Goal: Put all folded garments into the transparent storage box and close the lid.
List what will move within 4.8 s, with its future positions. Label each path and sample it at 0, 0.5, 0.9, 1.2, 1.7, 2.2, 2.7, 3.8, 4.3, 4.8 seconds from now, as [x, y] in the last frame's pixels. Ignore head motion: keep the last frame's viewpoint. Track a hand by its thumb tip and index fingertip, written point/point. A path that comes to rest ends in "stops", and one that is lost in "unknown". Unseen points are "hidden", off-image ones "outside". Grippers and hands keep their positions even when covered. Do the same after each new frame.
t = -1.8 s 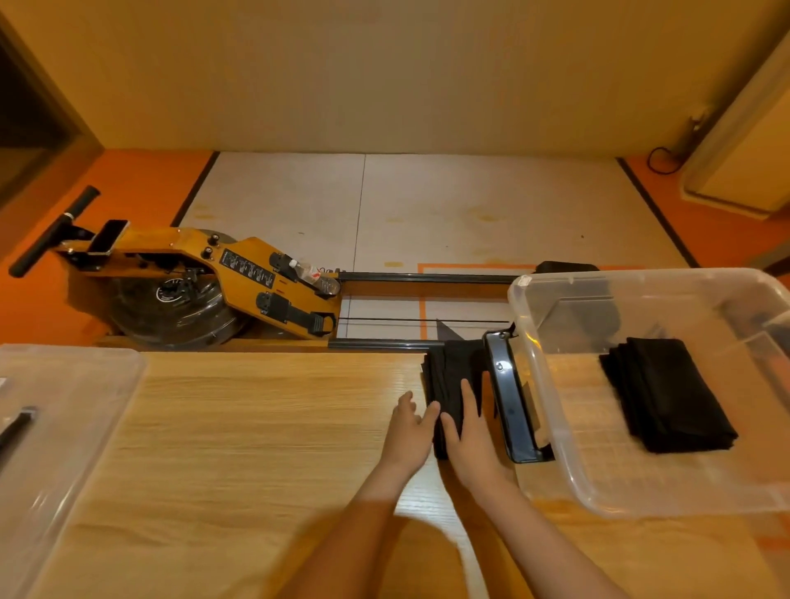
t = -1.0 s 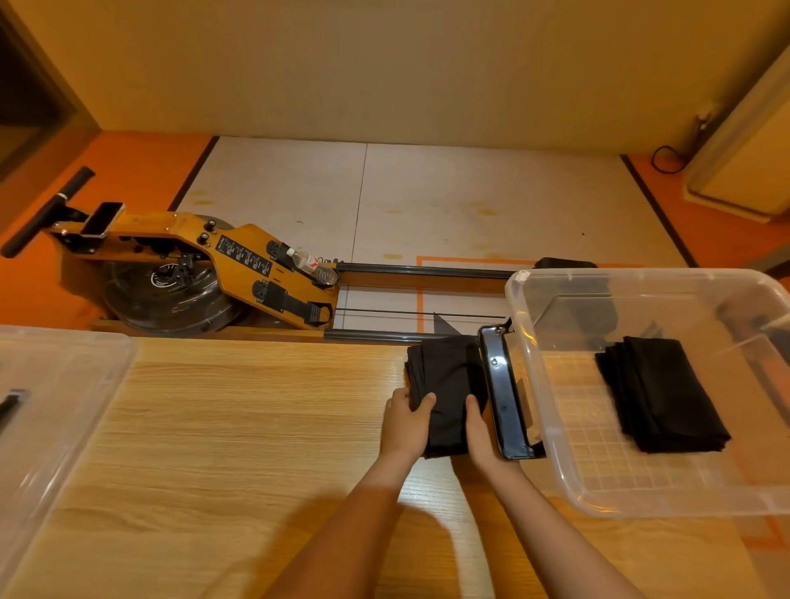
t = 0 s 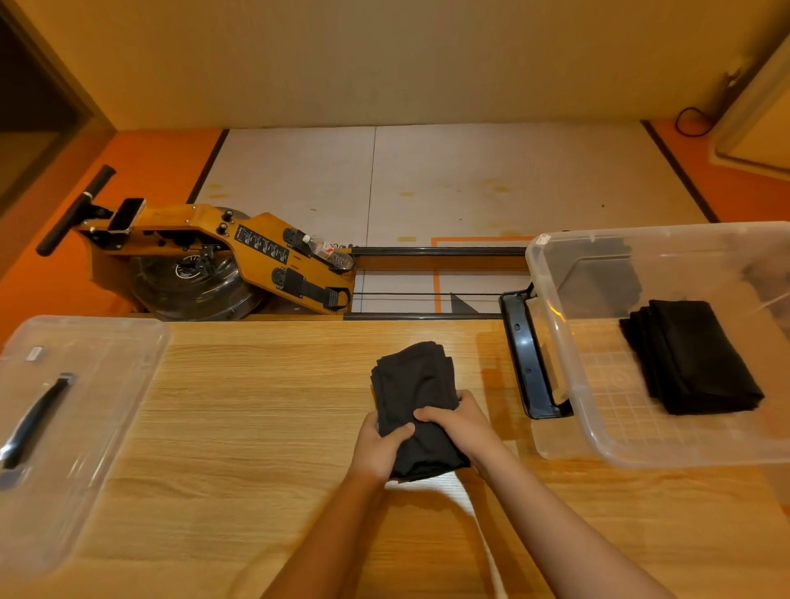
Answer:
folded black garment stack: [417, 410] [383, 386] [393, 372] [457, 336] [629, 289] [581, 351] [569, 380] [587, 371] stops
left hand: [413, 428]/[402, 413] [374, 420]/[391, 396] [390, 367]/[370, 333] [478, 309]/[445, 279] [705, 253]/[624, 250] [640, 315]/[587, 324] [602, 346]/[570, 340] [603, 336]/[564, 319] [621, 373]/[614, 318] [622, 373]/[602, 315]
right hand: [412, 412]/[436, 399] [384, 394]/[399, 366] [398, 380]/[416, 348] [523, 347]/[506, 305] [760, 290]/[697, 274] [671, 336]/[638, 355] [625, 373]/[625, 368] [638, 368]/[609, 314] [626, 396]/[593, 319] [617, 395]/[596, 316]

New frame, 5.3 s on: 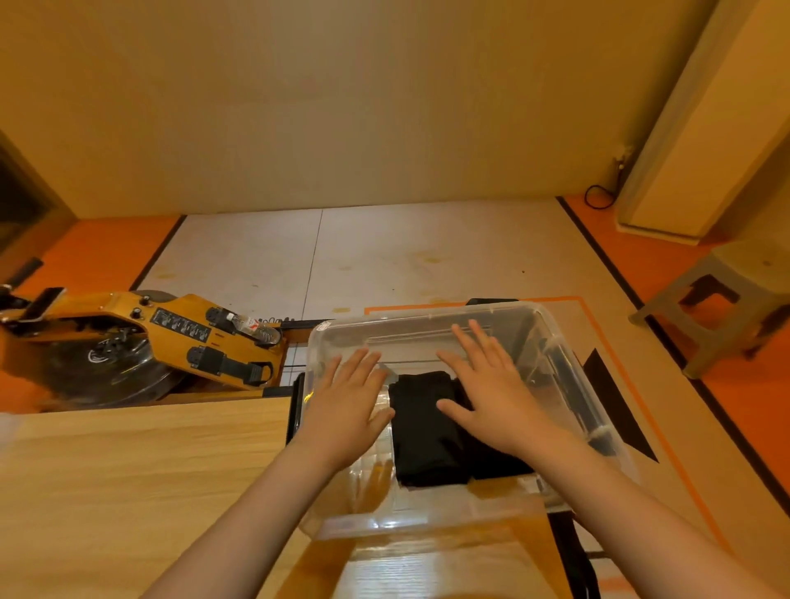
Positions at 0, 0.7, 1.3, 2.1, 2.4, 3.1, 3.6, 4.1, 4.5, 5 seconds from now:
transparent storage box: [454, 417] [427, 431] [226, 454] [127, 454] [104, 470] stops
clear lid with black handle: [6, 430] [6, 430] [6, 430] [6, 430] [6, 430] outside outside outside [137, 429] [143, 428]
left hand: [398, 398]/[393, 354] [290, 449]/[283, 401] [71, 468]/[63, 430] outside outside outside outside outside [50, 427]/[101, 399] [65, 430]/[126, 394]
right hand: [433, 393]/[433, 339] [548, 430]/[579, 395] [341, 456]/[382, 420] [227, 461]/[282, 419] [56, 459]/[101, 404] outside outside outside [200, 455]/[240, 440] [217, 503]/[232, 494]

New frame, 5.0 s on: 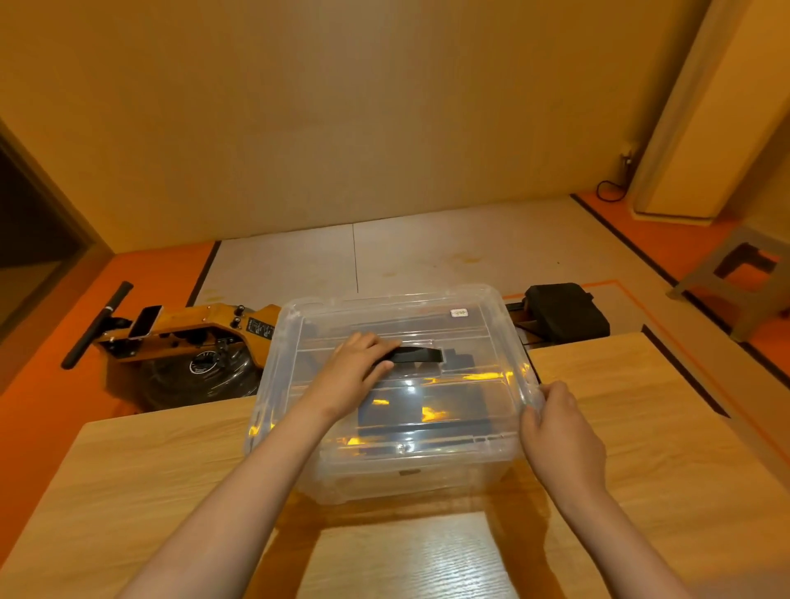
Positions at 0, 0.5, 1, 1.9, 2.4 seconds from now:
left hand: [394, 360]/[400, 341] [298, 337]/[298, 311] [280, 364]/[253, 387] [283, 369]/[268, 354] [284, 371]/[264, 351]
right hand: [532, 405]/[537, 399] [512, 370]/[541, 358] [506, 359]/[540, 349] [510, 359]/[530, 349] [510, 358]/[526, 327]

